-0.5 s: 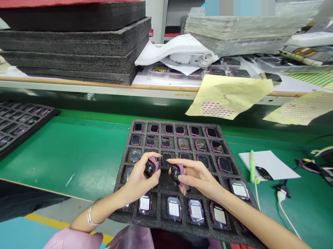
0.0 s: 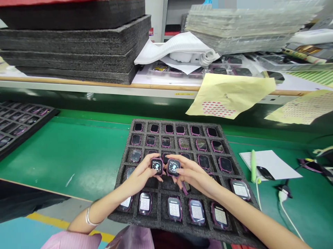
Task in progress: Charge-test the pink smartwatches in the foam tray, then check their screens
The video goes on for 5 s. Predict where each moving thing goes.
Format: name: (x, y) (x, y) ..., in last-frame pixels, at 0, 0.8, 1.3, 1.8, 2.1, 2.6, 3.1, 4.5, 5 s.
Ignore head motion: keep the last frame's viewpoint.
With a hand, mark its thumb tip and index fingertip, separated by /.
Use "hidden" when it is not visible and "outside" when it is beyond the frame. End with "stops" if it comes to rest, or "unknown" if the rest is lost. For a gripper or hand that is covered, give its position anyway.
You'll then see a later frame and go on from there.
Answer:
pink smartwatch: (157, 166) (157, 168) (153, 171) (152, 169) (152, 169) (151, 169) (149, 168) (156, 169) (151, 171)
pink smartwatch: (174, 167) (175, 169) (172, 173) (174, 173) (174, 173) (174, 174) (175, 173) (176, 171) (172, 174)
left hand: (157, 170)/(161, 155) (162, 173)/(163, 159) (159, 176)/(161, 166) (158, 174)/(160, 164) (157, 173)/(160, 163) (157, 172)/(158, 163) (156, 171)/(157, 162) (156, 169)/(161, 158) (157, 176)/(160, 165)
right hand: (175, 170)/(167, 156) (174, 170)/(168, 154) (174, 175)/(164, 160) (175, 176)/(164, 162) (175, 176)/(164, 162) (174, 176)/(165, 162) (175, 175)/(165, 162) (175, 169)/(168, 157) (173, 178)/(164, 166)

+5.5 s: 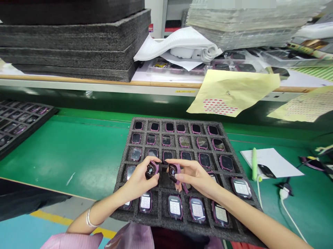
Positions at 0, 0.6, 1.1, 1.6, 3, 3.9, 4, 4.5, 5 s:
right hand: (174, 176)/(165, 160) (174, 176)/(165, 161) (176, 175)/(167, 160) (179, 176)/(169, 160) (175, 170)/(169, 153) (175, 173)/(164, 163) stops

